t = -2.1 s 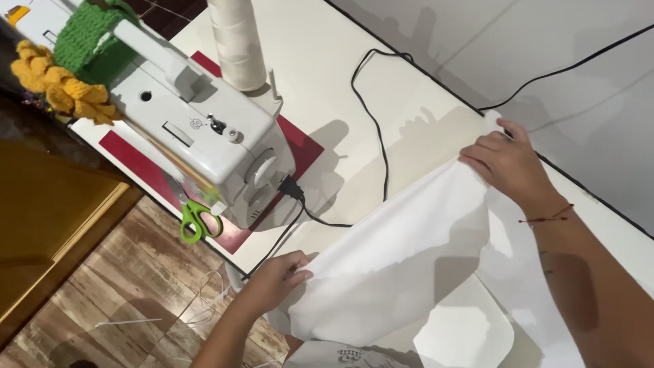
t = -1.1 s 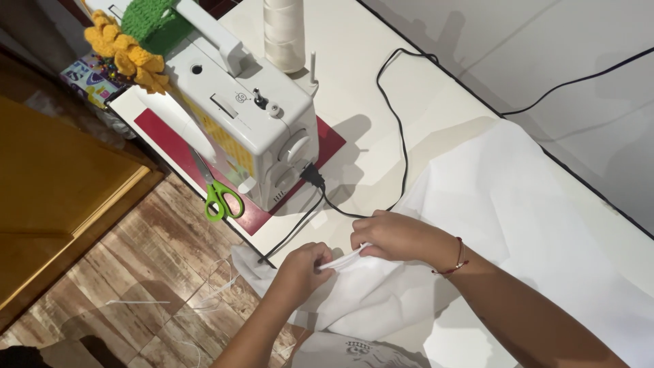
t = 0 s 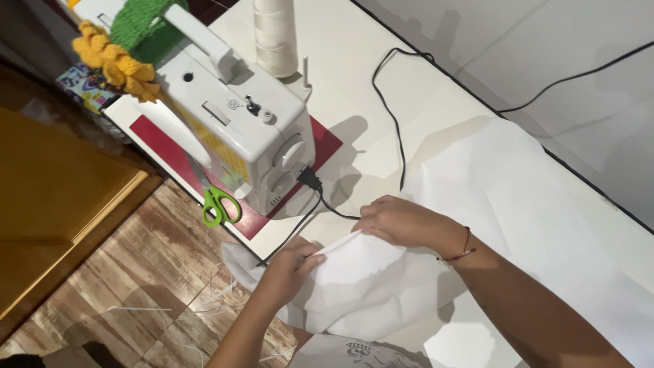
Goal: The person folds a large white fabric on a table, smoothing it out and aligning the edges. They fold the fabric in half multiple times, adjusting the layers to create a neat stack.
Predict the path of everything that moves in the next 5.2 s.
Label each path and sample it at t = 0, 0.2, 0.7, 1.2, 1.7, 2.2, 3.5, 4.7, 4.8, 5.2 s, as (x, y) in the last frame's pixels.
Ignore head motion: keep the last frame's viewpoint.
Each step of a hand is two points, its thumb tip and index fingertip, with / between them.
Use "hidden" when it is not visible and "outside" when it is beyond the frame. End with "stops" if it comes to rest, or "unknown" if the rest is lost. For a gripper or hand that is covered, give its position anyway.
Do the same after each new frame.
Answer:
large white fabric: (485, 210) (485, 209) (486, 209) (489, 208) (495, 201) (493, 198) (482, 217) (476, 212) (476, 212) (482, 218)
left hand: (322, 258)/(322, 263) (322, 262)/(319, 264) (319, 259)/(299, 266) (350, 237)/(349, 232) (341, 235)/(333, 240) (310, 220)/(314, 209) (371, 299)/(370, 296) (344, 297)/(355, 275) (346, 294)/(351, 267) (362, 306)/(353, 269)
right hand: (363, 230)/(356, 236) (365, 228)/(372, 230) (368, 223)/(369, 230) (368, 222)/(367, 226) (373, 216)/(371, 214) (419, 202)/(411, 188) (391, 318)/(379, 311) (401, 313)/(393, 308) (409, 322)/(400, 317) (420, 339)/(407, 333)

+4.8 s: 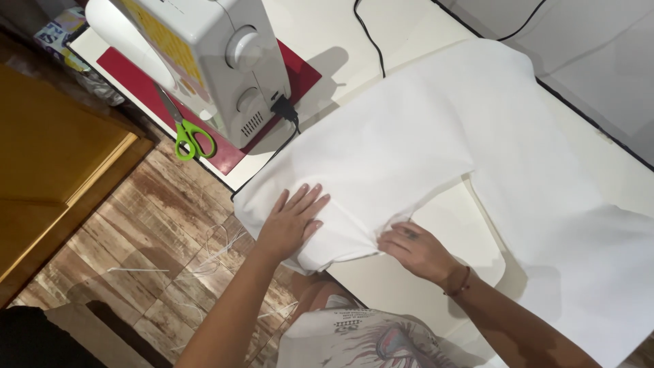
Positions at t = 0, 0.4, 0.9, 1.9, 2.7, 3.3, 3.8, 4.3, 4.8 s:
large white fabric: (455, 133) (463, 141) (479, 138) (495, 160) (513, 192) (520, 191) stops
left hand: (322, 222)/(328, 198) (338, 235)/(330, 200) (378, 248)/(386, 231) (397, 255)/(399, 253) (448, 213)/(472, 197) (431, 236)/(474, 193) (443, 243)/(475, 199) (460, 205)/(480, 190) (446, 237)/(484, 186)
right hand: (385, 249)/(376, 245) (398, 268)/(385, 262) (417, 222)/(407, 217) (423, 243)/(419, 229) (387, 277)/(383, 258) (396, 281)/(395, 264) (401, 247)/(408, 232) (391, 273)/(401, 248) (388, 290)/(386, 268)

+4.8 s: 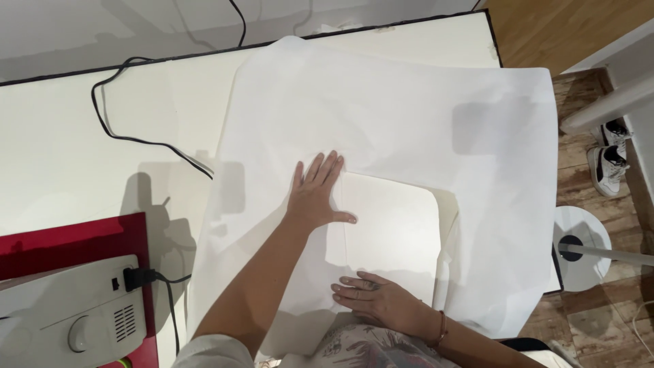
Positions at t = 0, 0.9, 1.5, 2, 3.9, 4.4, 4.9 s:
large white fabric: (363, 141) (375, 145) (383, 145) (384, 148) (355, 121) (335, 159) (327, 168)
left hand: (356, 222)/(341, 158) (352, 261)/(352, 191) (391, 210)/(395, 177) (388, 217)/(392, 187) (257, 124)/(243, 108) outside outside
right hand: (353, 313)/(335, 300) (362, 312)/(341, 308) (419, 205)/(414, 183) (425, 220)/(418, 196) unknown

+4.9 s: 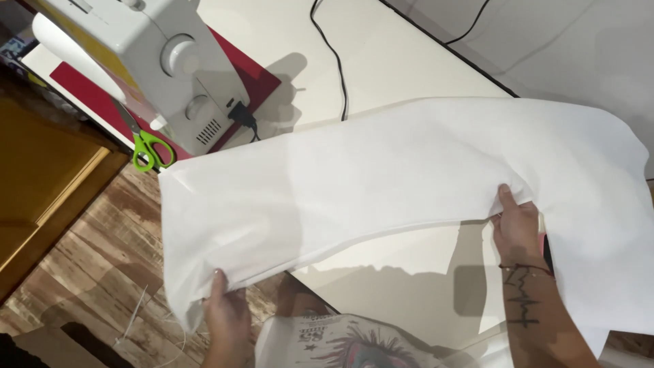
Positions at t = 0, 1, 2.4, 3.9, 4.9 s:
large white fabric: (429, 174) (476, 185) (453, 180) (455, 175) (455, 184)
left hand: (225, 271)/(231, 266) (302, 246)/(342, 232) (324, 241)/(323, 237) (370, 239)/(387, 230) (377, 291)/(378, 251)
right hand: (502, 186)/(499, 185) (450, 244)/(437, 252) (376, 237)/(372, 228) (436, 238)/(423, 232) (394, 274)/(408, 244)

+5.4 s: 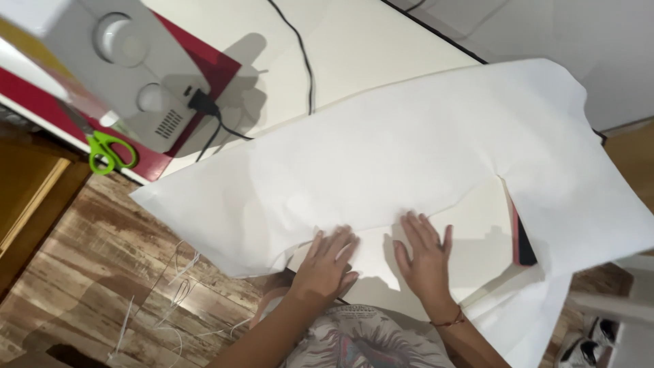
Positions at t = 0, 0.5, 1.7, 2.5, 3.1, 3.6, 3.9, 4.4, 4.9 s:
large white fabric: (424, 158) (393, 153) (377, 132) (407, 144) (410, 150) (426, 163) (431, 158) (425, 142) (432, 128)
left hand: (357, 271)/(355, 239) (282, 249)/(278, 238) (251, 218)/(264, 208) (264, 263)/(297, 238) (299, 275)/(312, 250) (301, 193)/(310, 180) (294, 159)/(285, 173) (299, 184)/(297, 174) (295, 186)/(293, 173)
right hand: (394, 243)/(399, 219) (322, 232)/(313, 227) (331, 190)/(323, 187) (389, 229)/(384, 209) (344, 242)/(334, 221) (356, 279)/(356, 239) (371, 252)/(363, 237) (330, 160)/(334, 156) (338, 144)/(340, 149)

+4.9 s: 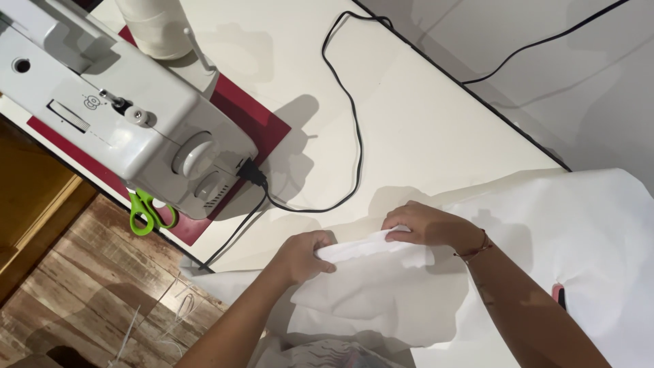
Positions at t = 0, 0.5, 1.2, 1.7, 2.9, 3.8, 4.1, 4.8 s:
large white fabric: (490, 240) (491, 239) (497, 241) (501, 240) (504, 247) (506, 246) (504, 259) (495, 339)
left hand: (334, 272)/(333, 254) (330, 262)/(336, 238) (356, 231)/(353, 227) (350, 231)/(344, 230) (404, 204)/(398, 201) (370, 227)/(359, 228) (330, 242)/(329, 240) (424, 261)/(413, 261)
right hand: (386, 237)/(386, 238) (390, 227)/(393, 228) (392, 213)/(389, 215) (392, 217)/(394, 215) (417, 203)/(422, 199) (469, 192)/(481, 188) (480, 193)/(498, 196) (634, 304)/(645, 306)

